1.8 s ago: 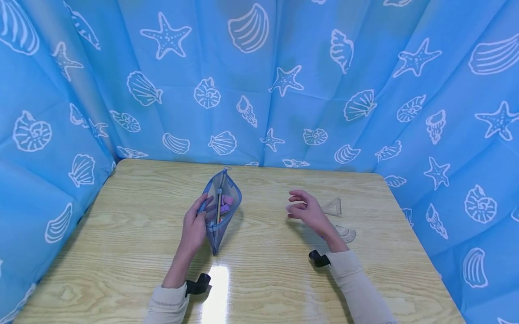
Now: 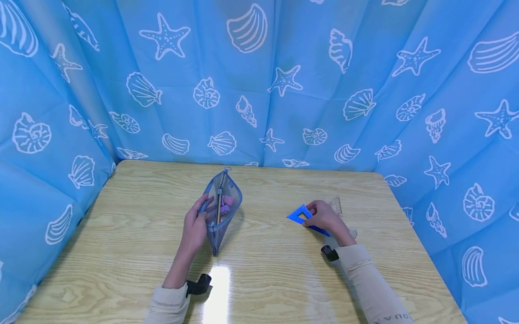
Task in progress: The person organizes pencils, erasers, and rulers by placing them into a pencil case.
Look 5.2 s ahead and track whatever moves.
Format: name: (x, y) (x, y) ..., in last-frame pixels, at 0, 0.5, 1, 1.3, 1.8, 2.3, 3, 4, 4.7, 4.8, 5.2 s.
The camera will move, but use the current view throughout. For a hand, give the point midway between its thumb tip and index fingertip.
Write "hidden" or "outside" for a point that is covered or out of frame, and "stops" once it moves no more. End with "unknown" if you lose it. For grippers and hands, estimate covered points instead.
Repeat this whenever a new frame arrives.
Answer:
blue triangle ruler: (306, 219) (307, 219) (305, 218) (302, 217) (298, 216) (290, 217) (272, 212) (235, 185) (228, 206) stops
right hand: (307, 214) (307, 214) (304, 213) (303, 210) (302, 207) (294, 207) (277, 200) (243, 175) (245, 183) (249, 184) (283, 192)

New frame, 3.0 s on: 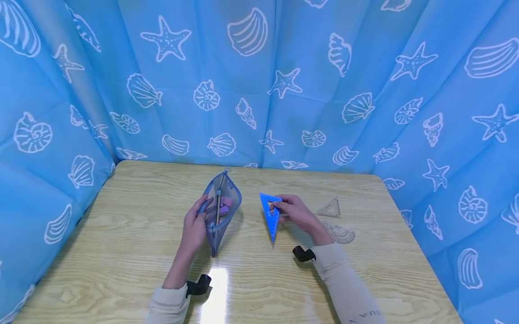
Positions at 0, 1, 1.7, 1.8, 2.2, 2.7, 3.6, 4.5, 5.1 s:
blue triangle ruler: (271, 213) (234, 187) (227, 207) stops
clear triangle ruler: (332, 210) (332, 210) (332, 210) (332, 210) (332, 210) (332, 210) (328, 208) (327, 205) (325, 201)
right hand: (276, 201) (243, 176) (244, 185) (248, 185) (282, 193) (333, 196) (331, 203) (328, 197) (326, 193)

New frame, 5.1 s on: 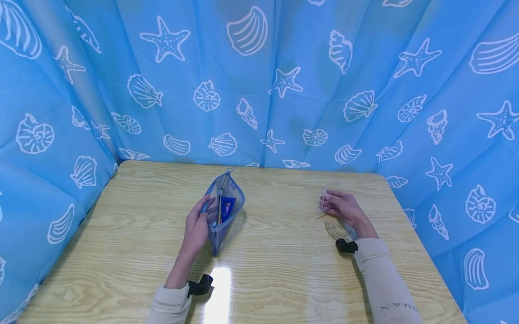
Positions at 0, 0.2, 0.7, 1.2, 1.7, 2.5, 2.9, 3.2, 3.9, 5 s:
clear triangle ruler: (326, 201) (324, 201) (313, 204) (293, 201) (265, 198) (232, 195) (224, 199) hidden hidden hidden
right hand: (328, 192) (326, 193) (313, 194) (294, 190) (268, 185) (238, 183) (233, 189) (237, 187) (277, 200) (340, 220)

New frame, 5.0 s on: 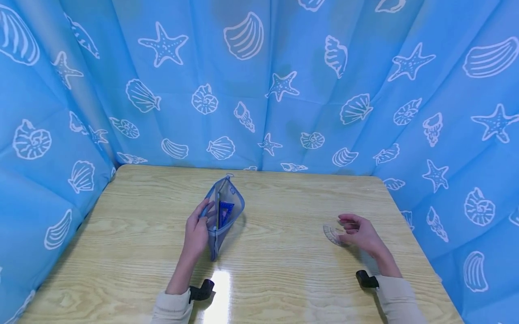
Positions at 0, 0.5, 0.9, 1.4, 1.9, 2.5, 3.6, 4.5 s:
clear protractor: (337, 236) (340, 235) (342, 233) (344, 237) (338, 234) (308, 225) (231, 198) hidden
right hand: (338, 223) (340, 229) (341, 230) (343, 227) (337, 224) (308, 215) (239, 187) (252, 192)

